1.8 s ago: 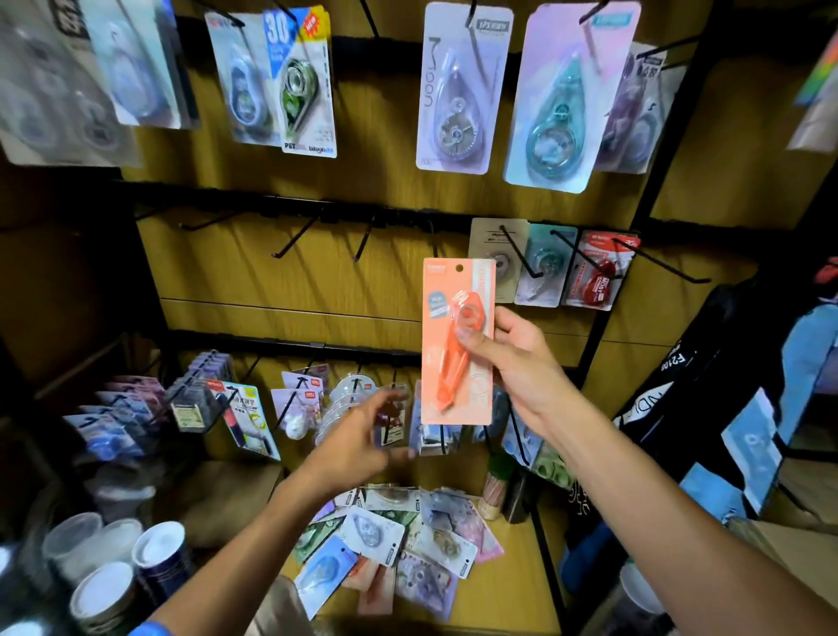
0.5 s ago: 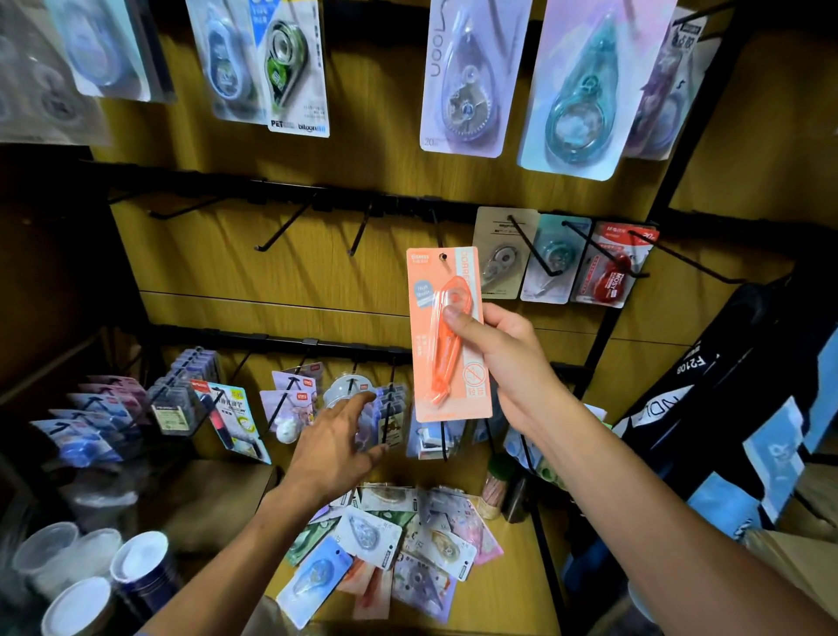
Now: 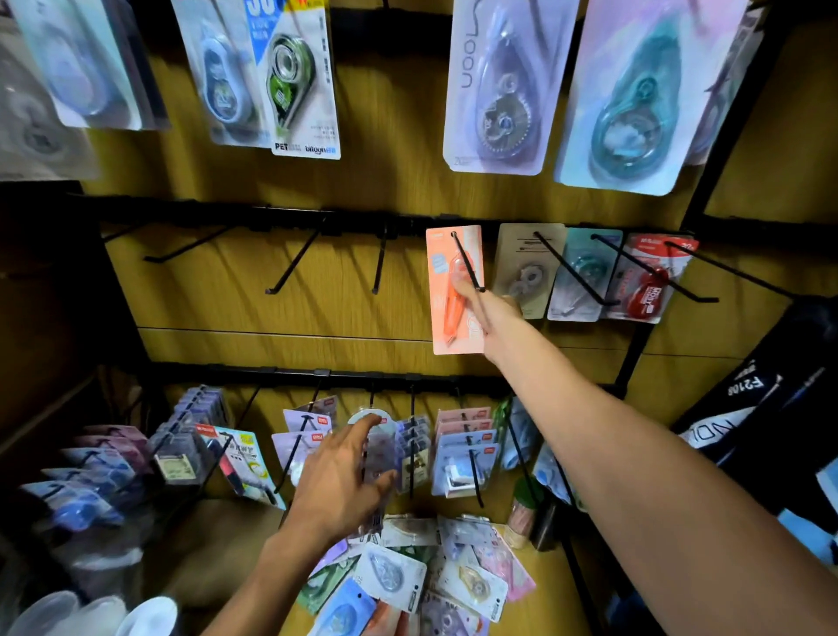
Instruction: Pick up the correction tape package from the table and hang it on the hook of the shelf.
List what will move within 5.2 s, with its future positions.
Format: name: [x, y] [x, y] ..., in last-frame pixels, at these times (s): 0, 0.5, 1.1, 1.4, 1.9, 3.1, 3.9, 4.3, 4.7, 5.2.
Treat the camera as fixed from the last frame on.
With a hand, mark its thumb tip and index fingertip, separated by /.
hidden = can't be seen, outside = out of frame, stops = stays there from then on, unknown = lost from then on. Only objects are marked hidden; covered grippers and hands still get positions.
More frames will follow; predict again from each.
orange correction tape package: [456, 290] [448, 281] [448, 273] stops
orange correction tape package: [407, 624] [407, 624] [407, 624] [407, 624] [407, 624] outside outside outside outside [463, 605]
purple cartoon correction tape package: [452, 618] [452, 618] [452, 618] [452, 618] [452, 618] outside outside outside outside outside
white package with gold correction tape: [471, 587] [471, 587] [471, 587] [471, 587] [471, 587] [471, 587] [471, 587] [479, 596] [532, 607] [604, 590]
left hand: [395, 468]/[379, 409] [400, 494]/[390, 449] [437, 627]/[417, 579] [432, 635]/[408, 607] outside/[392, 635] outside outside outside outside outside
right hand: [443, 276]/[459, 296] [471, 298]/[488, 312] [550, 595]/[568, 599] [500, 628]/[513, 620] outside/[456, 621] outside [479, 626]/[484, 618] outside/[498, 618] outside/[574, 627] [667, 588]/[677, 583]

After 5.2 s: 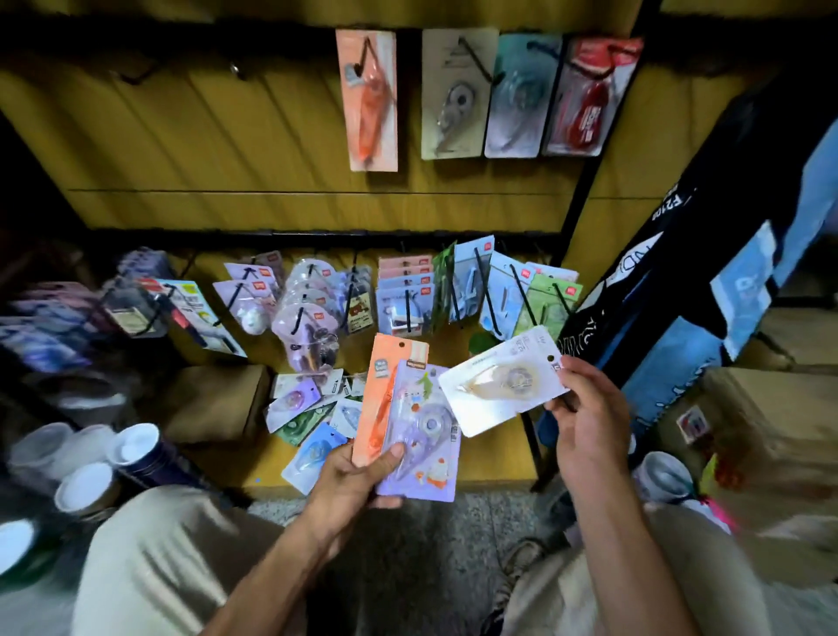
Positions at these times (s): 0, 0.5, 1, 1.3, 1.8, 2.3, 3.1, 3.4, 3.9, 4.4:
orange correction tape package: [385, 400] [311, 274] [236, 228] [186, 227] [194, 245] [186, 255] [121, 241] [115, 237] [129, 239] [122, 220]
purple cartoon correction tape package: [422, 434] [375, 287] [314, 248] [284, 253] [303, 256] [288, 257] [247, 250] [242, 247] [250, 250] [244, 236]
white package with gold correction tape: [504, 382] [436, 295] [358, 274] [335, 244] [376, 275] [354, 272] [279, 188] [281, 156] [280, 154] [293, 106]
left hand: [402, 448]/[405, 448] [356, 326]/[360, 323] [303, 303]/[308, 299] [257, 289]/[260, 287] [286, 297]/[288, 290] [287, 302]/[284, 294] [234, 286]/[229, 279] [229, 285]/[222, 274] [237, 287]/[232, 281] [229, 274]/[224, 264]
right hand: [555, 375]/[557, 364] [490, 260]/[481, 243] [399, 209]/[371, 198] [381, 177]/[355, 167] [428, 229]/[411, 215] [377, 225]/[388, 211] [307, 161]/[305, 163] [304, 131]/[310, 148] [303, 126]/[309, 143] [313, 136]/[318, 127]

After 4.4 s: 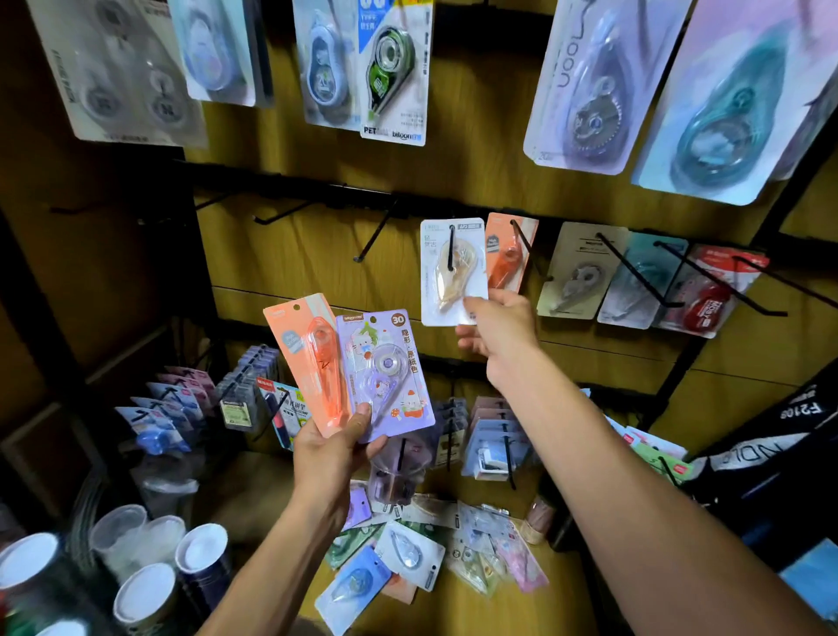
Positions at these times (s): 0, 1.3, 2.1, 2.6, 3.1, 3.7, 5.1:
orange correction tape package: [313, 363] [445, 373] [312, 393] [317, 396] [322, 388] [331, 363] [525, 354]
purple cartoon correction tape package: [385, 374] [506, 383] [374, 325] [385, 330] [389, 306] [393, 253] [384, 245]
white package with gold correction tape: [453, 271] [451, 244] stops
left hand: [367, 409]/[363, 398] [499, 435]/[492, 418] [330, 443]/[325, 428] [330, 442]/[325, 424] [338, 427]/[330, 412] [352, 398]/[347, 386] [458, 495]/[439, 433]
right hand: [470, 301]/[474, 293] [551, 415]/[548, 391] [384, 370]/[381, 362] [382, 364]/[377, 352] [392, 328]/[394, 344] [409, 289]/[403, 290] [571, 370]/[560, 366]

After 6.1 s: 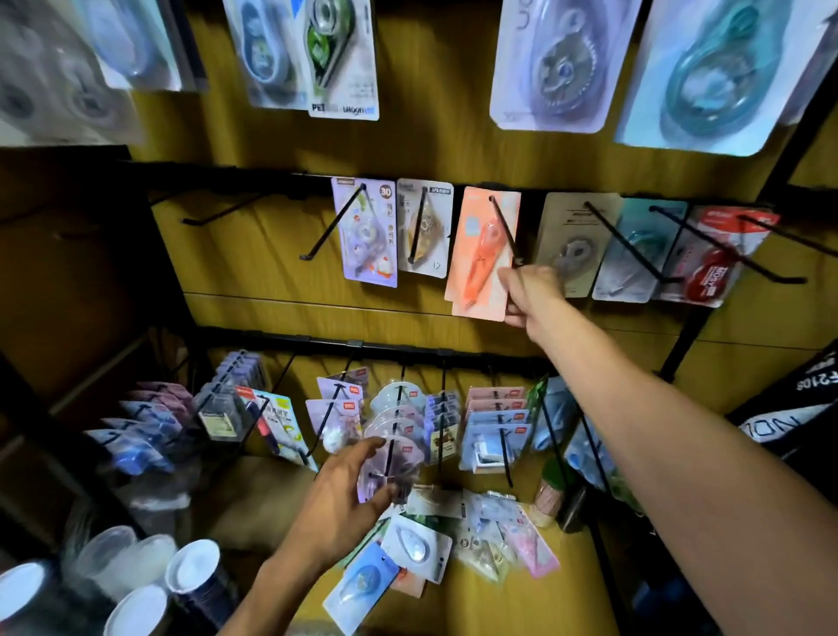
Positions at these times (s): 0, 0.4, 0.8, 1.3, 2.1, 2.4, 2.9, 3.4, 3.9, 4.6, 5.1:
pink cartoon correction tape package: [530, 545] [530, 545] [530, 545] [530, 545] [530, 545] [530, 545] [530, 545] [515, 563] [533, 589] [563, 618] [532, 476]
small pale blue correction tape package: hidden hidden [486, 521] [486, 521] [495, 526] [513, 519] [479, 578] [475, 576] [467, 579] [487, 619] [457, 541]
white 12m blue correction tape package: hidden hidden hidden hidden hidden hidden [471, 547] [459, 545] [446, 545] [462, 549] [431, 448]
white 20m blue correction tape package: [416, 547] [416, 547] [416, 547] [428, 546] [441, 537] [456, 556] [455, 552] [442, 548] [428, 547] [429, 568] [389, 467]
bright blue correction tape package: [360, 587] [360, 587] [360, 587] [360, 587] [348, 608] [356, 616] stops
left hand: [395, 484]/[385, 436] [406, 573]/[397, 538] [436, 627]/[423, 595] [429, 567]/[419, 537] [438, 557]/[416, 534] [474, 560]/[451, 544] [484, 567]/[479, 573] [471, 578]/[467, 569] [467, 575]/[449, 566] [479, 605]/[469, 569] [464, 517]/[438, 466]
right hand: [498, 274]/[505, 274] [567, 469]/[570, 453] [527, 597]/[537, 588] [519, 578]/[529, 546] [512, 556]/[512, 523] [533, 545]/[538, 536] [501, 610]/[488, 567] [499, 584]/[539, 582] [518, 610]/[530, 600] [551, 635]/[550, 605] [536, 504]/[536, 464]

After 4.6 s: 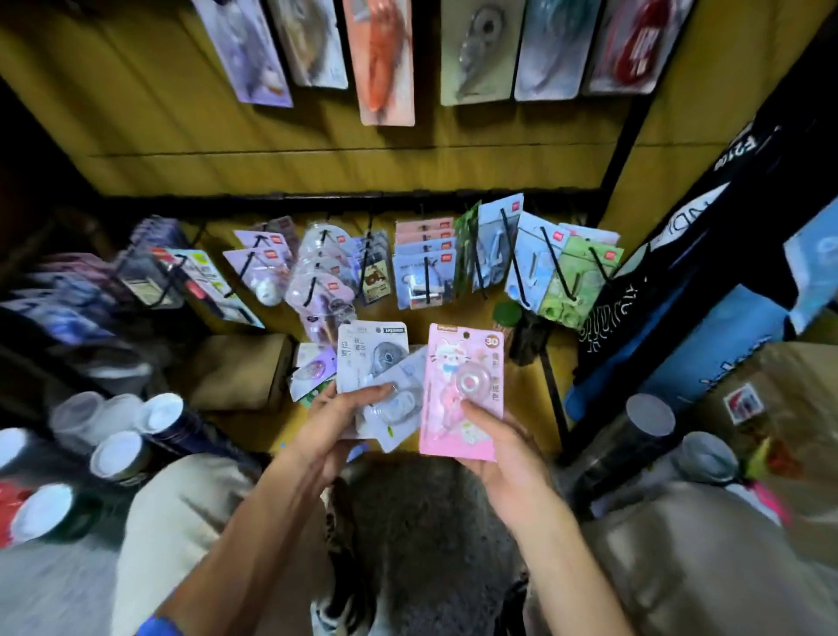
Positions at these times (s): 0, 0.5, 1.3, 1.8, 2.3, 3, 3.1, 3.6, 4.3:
pink cartoon correction tape package: [462, 392] [395, 248] [157, 120] [202, 88] [224, 26] stops
small pale blue correction tape package: [397, 401] [334, 322] [201, 286] [172, 268] [151, 229] [237, 194] [252, 191] [344, 190] [283, 194]
white 12m blue correction tape package: [380, 357] [306, 246] [142, 235] [120, 233] [95, 190] [188, 159] [200, 153] [276, 168] [192, 193]
white 20m blue correction tape package: [350, 374] [269, 271] [115, 264] [98, 264] [81, 230] [147, 213] [156, 210] [218, 198] [113, 211]
left hand: [393, 394]/[391, 374] [339, 301]/[326, 271] [176, 276]/[165, 255] [152, 275]/[140, 254] [130, 235]/[118, 214] [161, 202]/[176, 190] [181, 200]/[189, 191] [271, 204]/[255, 184] [178, 224]/[142, 211]
right hand: [456, 408]/[461, 390] [400, 274]/[402, 240] [177, 141]/[187, 143] [208, 111]/[224, 107] [236, 112]/[266, 116] [232, 225]/[260, 219] [244, 223]/[267, 212] [340, 230]/[352, 208] [273, 239]/[286, 214]

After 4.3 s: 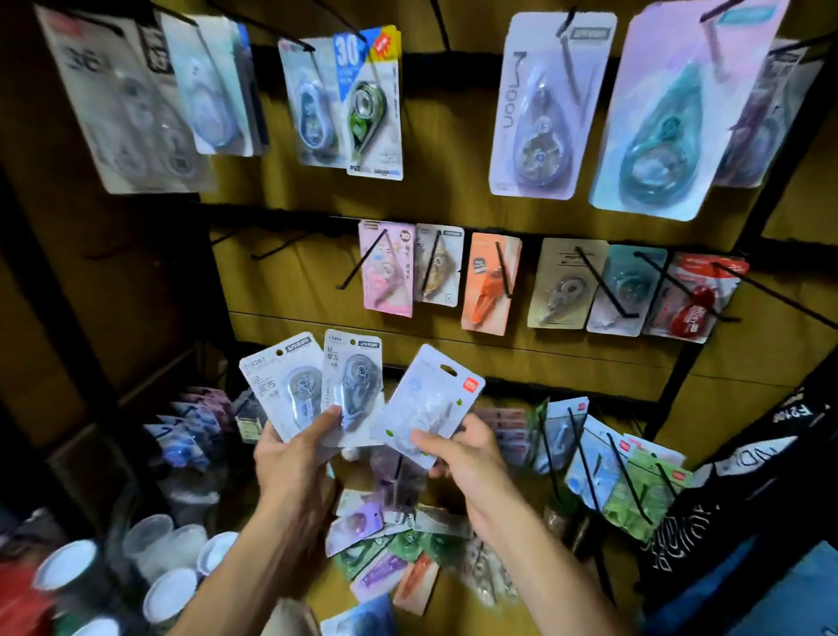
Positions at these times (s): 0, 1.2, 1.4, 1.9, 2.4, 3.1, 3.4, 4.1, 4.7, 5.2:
small pale blue correction tape package: [427, 405] [313, 270] [330, 255] stops
white 12m blue correction tape package: [354, 387] [241, 369] [255, 354] [282, 364] [352, 365] [419, 354] [423, 341] [432, 268] [422, 259] [422, 259]
white 20m blue correction tape package: [291, 388] [184, 379] [202, 360] [224, 371] [284, 378] [333, 386] [323, 388] [324, 381] [402, 370] [427, 354]
left hand: [338, 410]/[316, 396] [231, 391]/[214, 379] [245, 378]/[230, 364] [272, 389]/[259, 371] [324, 395]/[312, 377] [359, 400]/[345, 385] [349, 402]/[336, 385] [347, 401]/[339, 383] [383, 442]/[376, 391] [367, 473]/[354, 409]
right hand: [410, 436]/[421, 416] [307, 277]/[328, 294] [322, 262]/[337, 280] [302, 346]/[300, 354] [349, 371]/[357, 365] [442, 373]/[436, 374] [445, 356]/[437, 361] [438, 314]/[445, 314] [414, 383]/[421, 364] [436, 354]/[440, 341]

